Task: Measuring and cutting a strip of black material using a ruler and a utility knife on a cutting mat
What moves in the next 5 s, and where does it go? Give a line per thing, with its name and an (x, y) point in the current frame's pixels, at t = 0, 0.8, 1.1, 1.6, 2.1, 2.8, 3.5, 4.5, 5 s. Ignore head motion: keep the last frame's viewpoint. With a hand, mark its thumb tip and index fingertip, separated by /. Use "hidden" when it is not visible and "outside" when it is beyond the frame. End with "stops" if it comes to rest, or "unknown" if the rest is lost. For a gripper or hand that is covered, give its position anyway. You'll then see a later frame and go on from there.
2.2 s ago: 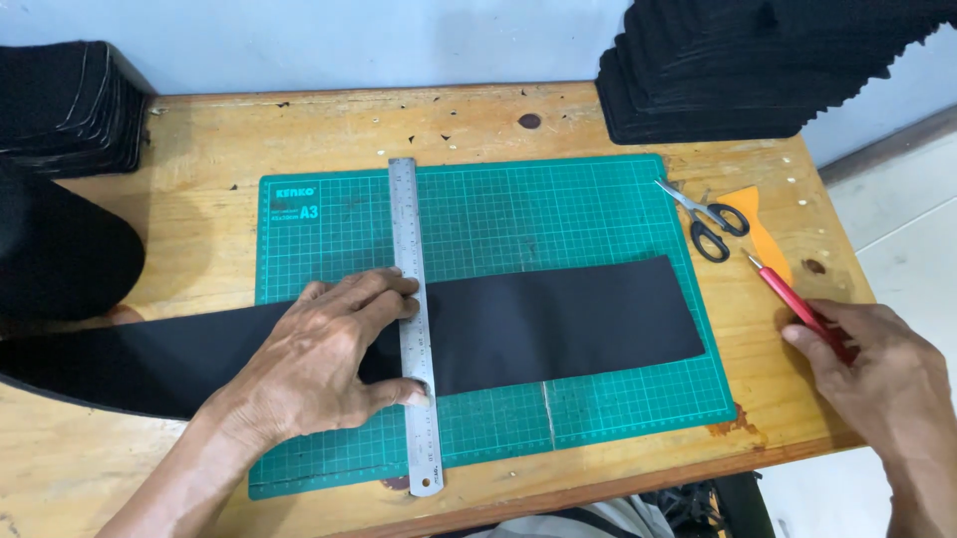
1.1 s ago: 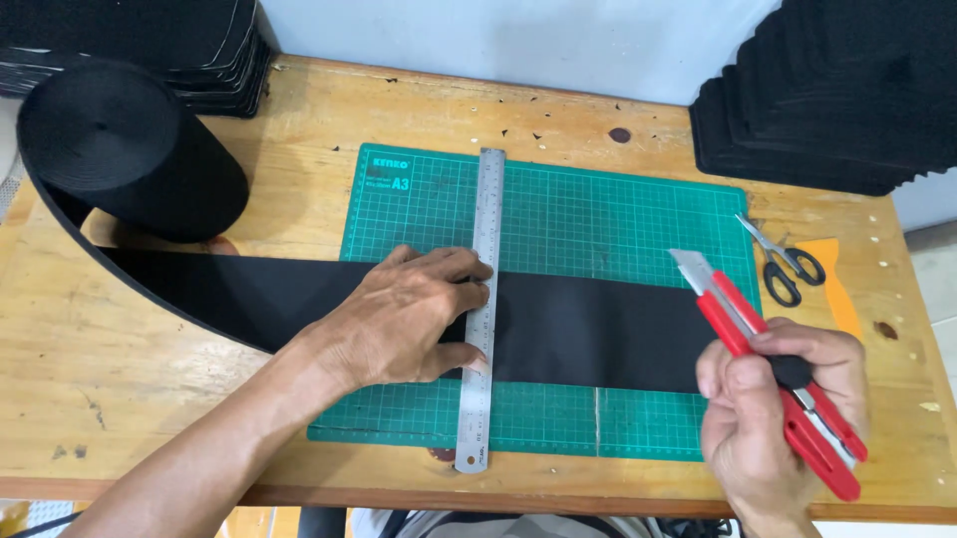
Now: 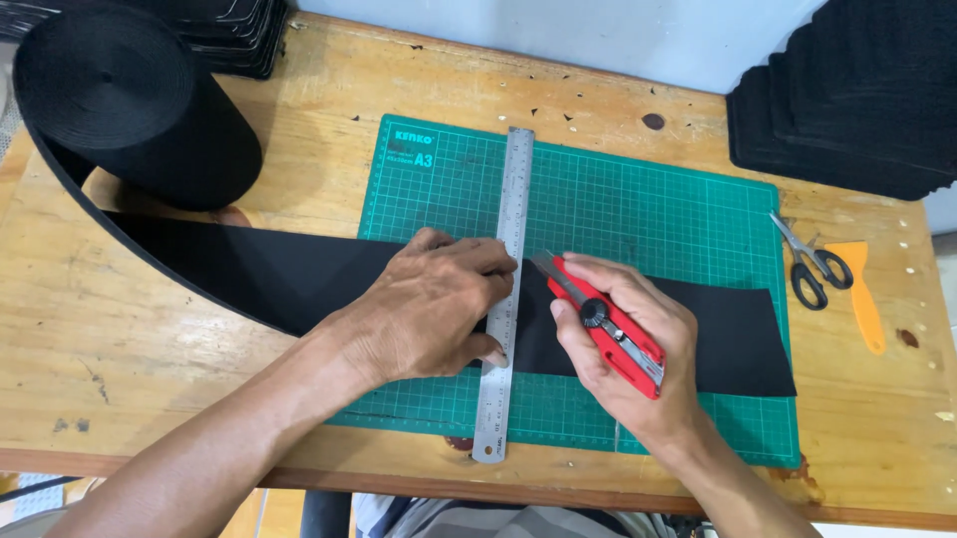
red utility knife: (601, 321) (558, 336) (551, 347) (554, 385) (550, 426) (536, 475) (574, 323) (553, 370) (534, 466)
right hand: (556, 304)/(563, 268) (522, 313)/(528, 276) (515, 320)/(523, 287) (512, 357)/(523, 319) (505, 394)/(520, 352) (495, 437)/(505, 407) (527, 307)/(538, 266) (508, 349)/(515, 307) (498, 446)/(507, 409)

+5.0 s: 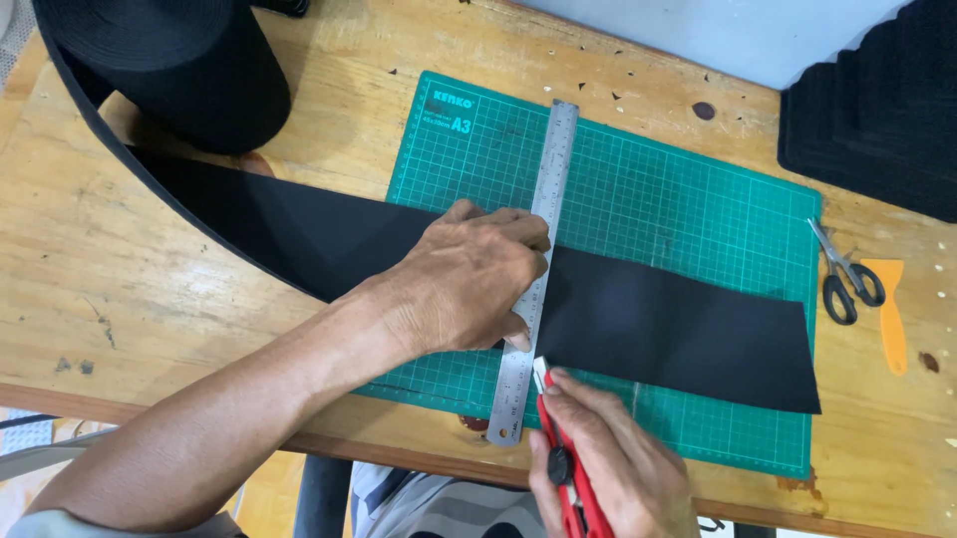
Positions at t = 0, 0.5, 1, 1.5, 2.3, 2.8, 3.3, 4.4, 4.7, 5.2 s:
red utility knife: (564, 456) (799, 460) (765, 362) (749, 299) (770, 293) (805, 297) (950, 311) outside stops
steel ruler: (540, 276) (537, 277) (534, 277) (512, 214) stops
long black strip on a roll: (284, 229) (284, 229) (284, 229) (270, 212) (273, 212) (247, 163) (383, 110) stops
short rectangular black piece: (680, 327) (680, 327) (712, 336) (702, 337) (702, 337) (702, 337) (702, 337) (664, 256) (665, 251) (678, 241)
left hand: (516, 347)/(519, 285) (518, 350)/(524, 291) (519, 344)/(535, 274) (486, 367)/(517, 228) (477, 199)/(471, 116) (421, 73)/outside (631, 228)/(593, 200) (554, 244)/(547, 174) (554, 216)/(556, 175) (574, 167)/(560, 135)
right hand: (527, 431)/(540, 394) (699, 394)/(733, 356) (815, 370)/(821, 369) (789, 366)/(820, 335) (732, 338)/(754, 301) (806, 337)/(845, 295) (956, 366)/outside (790, 292)/(804, 243) (780, 288)/(822, 258) (792, 304)/(841, 274)

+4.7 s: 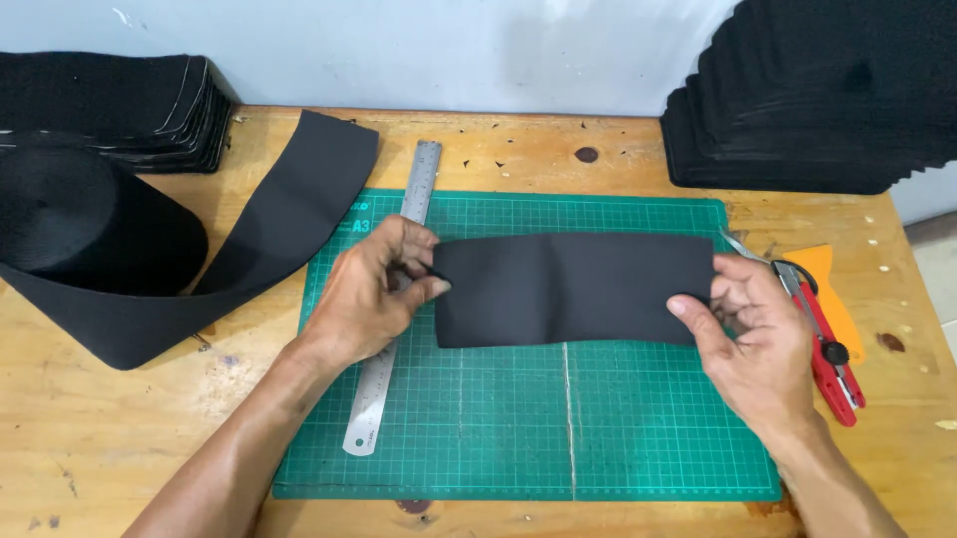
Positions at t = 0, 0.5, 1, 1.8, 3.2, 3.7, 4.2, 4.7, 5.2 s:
steel ruler: (392, 299) (392, 299) (392, 299) (392, 299) (392, 299) (392, 299) (392, 299) (404, 288) (415, 295)
short rectangular black piece: (571, 290) (573, 280) (569, 271) (579, 307) (568, 304) (576, 289) (571, 318) (580, 304) (587, 296)
left hand: (443, 286)/(433, 251) (432, 246)/(406, 225) (426, 239)/(410, 216) (470, 281)/(472, 229) (507, 361)/(517, 342) (519, 378)/(535, 319) (513, 362)/(526, 304) (441, 299)/(406, 230) (422, 287)/(392, 224)
right hand: (677, 304)/(707, 267) (691, 318)/(727, 280) (686, 307)/(689, 260) (694, 315)/(697, 270) (613, 334)/(626, 297) (626, 329)/(645, 269) (624, 350)/(624, 293) (636, 343)/(634, 281) (649, 329)/(647, 277)

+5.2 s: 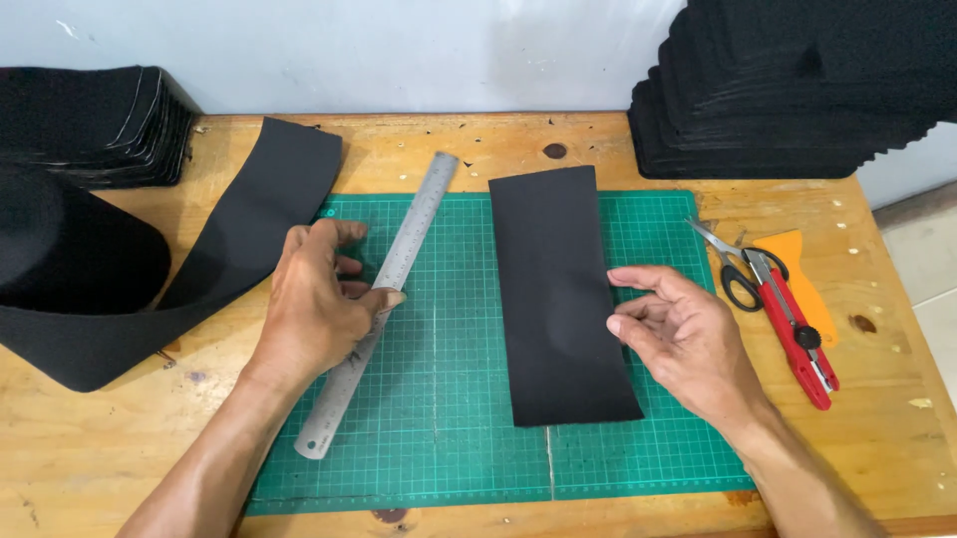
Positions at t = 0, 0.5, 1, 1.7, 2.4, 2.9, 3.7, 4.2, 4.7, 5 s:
steel ruler: (380, 303) (381, 278) (470, 322) (439, 373) (444, 360) (441, 361) (446, 377) stops
short rectangular black piece: (558, 296) (560, 295) (560, 295) (560, 295) (552, 293) (560, 259) (550, 259) stops
left hand: (388, 294)/(355, 231) (379, 269)/(374, 232) (453, 331)/(475, 315) (472, 394)/(485, 367) (471, 378)/(490, 352) (474, 382)/(489, 351) (486, 397)/(513, 365) stops
right hand: (620, 326)/(615, 273) (617, 330)/(615, 288) (633, 315)/(634, 291) (603, 421)/(584, 342) (591, 451)/(582, 319) (583, 398)/(585, 311) (601, 392)/(595, 362) stops

